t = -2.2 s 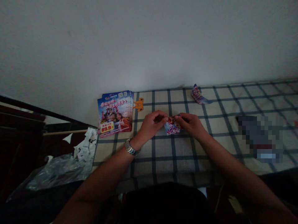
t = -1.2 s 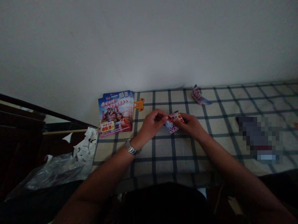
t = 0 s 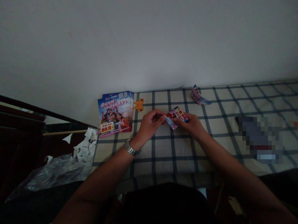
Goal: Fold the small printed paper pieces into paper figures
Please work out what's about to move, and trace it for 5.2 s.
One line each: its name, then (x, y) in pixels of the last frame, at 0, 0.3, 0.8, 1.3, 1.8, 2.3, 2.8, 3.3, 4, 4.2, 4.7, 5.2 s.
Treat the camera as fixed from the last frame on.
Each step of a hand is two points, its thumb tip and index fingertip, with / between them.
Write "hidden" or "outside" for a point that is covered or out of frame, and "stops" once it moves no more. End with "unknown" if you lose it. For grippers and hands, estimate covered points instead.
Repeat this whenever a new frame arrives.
folded printed paper piece: (176, 118) (177, 118) (175, 116) (175, 116) (174, 114) (172, 112) (170, 118) (170, 119) (173, 116) (173, 116) (172, 115) (171, 115)
left hand: (167, 116)/(165, 117) (168, 117)/(166, 118) (167, 116)/(163, 117) (167, 116)/(163, 117) (165, 114)/(161, 116) (169, 120)/(165, 120) (170, 120)/(165, 123) (171, 121)/(165, 125) (168, 117)/(167, 121) (167, 117)/(168, 121) (166, 117)/(166, 116) (164, 117)/(165, 115)
right hand: (173, 120)/(175, 122) (173, 121)/(178, 125) (172, 122)/(173, 124) (173, 123)/(173, 124) (172, 124)/(172, 126) (177, 117)/(176, 117) (173, 121)/(174, 122) (172, 122)/(172, 122) (175, 119)/(175, 119) (175, 119)/(175, 119) (179, 116)/(180, 115) (179, 117)/(179, 115)

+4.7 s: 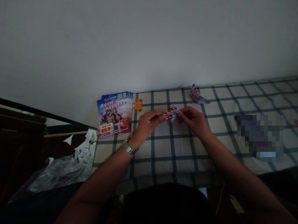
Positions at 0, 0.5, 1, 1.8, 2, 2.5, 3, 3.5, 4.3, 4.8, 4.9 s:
folded printed paper piece: (171, 114) (170, 115) (169, 118) (168, 120) (168, 121) (168, 118) stops
left hand: (165, 117)/(165, 116) (163, 117)/(164, 115) (163, 122)/(166, 119) (166, 129)/(168, 122) (166, 128)/(168, 122) (166, 125)/(167, 123) (164, 123)/(165, 122) (163, 121)/(162, 121) (162, 119)/(159, 121) stops
right hand: (178, 116)/(179, 114) (178, 116)/(178, 114) (174, 125)/(171, 120) (173, 128)/(170, 123) (173, 128)/(170, 124) (173, 125)/(170, 124) (172, 122)/(170, 121) (172, 117)/(172, 118) (171, 115)/(169, 112) stops

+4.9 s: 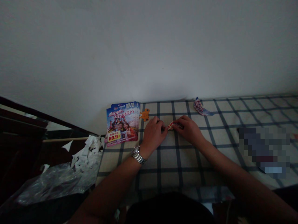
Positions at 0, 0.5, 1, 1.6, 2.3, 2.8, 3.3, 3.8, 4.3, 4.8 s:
left hand: (167, 127)/(164, 129) (167, 128)/(164, 130) (167, 128)/(165, 129) (170, 127)/(170, 125) (170, 128)/(169, 127) (170, 126)/(169, 125) (169, 125)/(167, 124) (169, 124)/(167, 125) (169, 124)/(167, 125) (172, 128)/(170, 126)
right hand: (174, 125)/(174, 124) (174, 126)/(172, 121) (174, 126)/(174, 122) (174, 126)/(178, 122) (175, 127)/(176, 127) stops

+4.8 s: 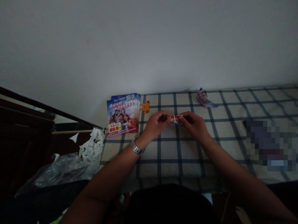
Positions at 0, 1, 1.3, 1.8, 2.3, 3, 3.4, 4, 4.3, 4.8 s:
left hand: (173, 120)/(170, 118) (176, 126)/(173, 125) (176, 124)/(171, 124) (176, 125)/(174, 122) (172, 118)/(167, 119) (172, 118)/(168, 119) (172, 118)/(167, 118) (172, 118)/(168, 119) (172, 120)/(168, 120) (174, 122)/(172, 123)

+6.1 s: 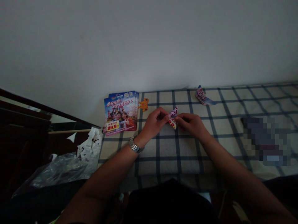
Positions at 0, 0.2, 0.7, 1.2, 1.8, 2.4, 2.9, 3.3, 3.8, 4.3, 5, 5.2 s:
folded printed paper piece: (173, 118) (173, 118) (172, 115) (171, 114) (169, 113) (173, 118) (173, 115) (174, 114) (174, 115) stops
left hand: (172, 116)/(167, 118) (172, 117)/(168, 118) (172, 117)/(168, 116) (171, 115)/(167, 115) (169, 115)/(166, 114) (170, 119)/(167, 115) (174, 121)/(172, 115) (175, 121)/(172, 115) (176, 122)/(173, 114) (173, 119)/(172, 111) (172, 118)/(171, 111) (171, 118)/(172, 112)
right hand: (175, 118)/(174, 122) (175, 119)/(175, 123) (175, 119)/(174, 122) (174, 120)/(173, 123) (174, 122)/(172, 124) (175, 119)/(176, 120) (175, 118)/(175, 118) (174, 119)/(174, 117) (175, 119)/(174, 114) stops

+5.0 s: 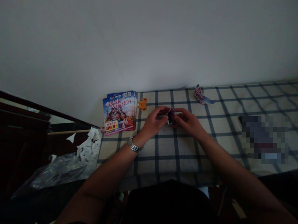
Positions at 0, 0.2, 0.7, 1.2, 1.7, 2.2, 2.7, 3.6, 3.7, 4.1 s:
left hand: (170, 117)/(170, 110) (169, 117)/(170, 111) (168, 115)/(172, 110) (167, 114)/(171, 112) (170, 117)/(170, 114) (171, 118)/(170, 114) (170, 115)/(168, 107) (169, 115)/(168, 116) (169, 115)/(168, 116) (170, 118)/(170, 118)
right hand: (174, 118)/(172, 112) (175, 117)/(172, 111) (177, 115)/(174, 110) (178, 114)/(174, 113) (173, 120)/(175, 115) (171, 123)/(173, 116) (170, 124)/(173, 121) (170, 122)/(171, 123) stops

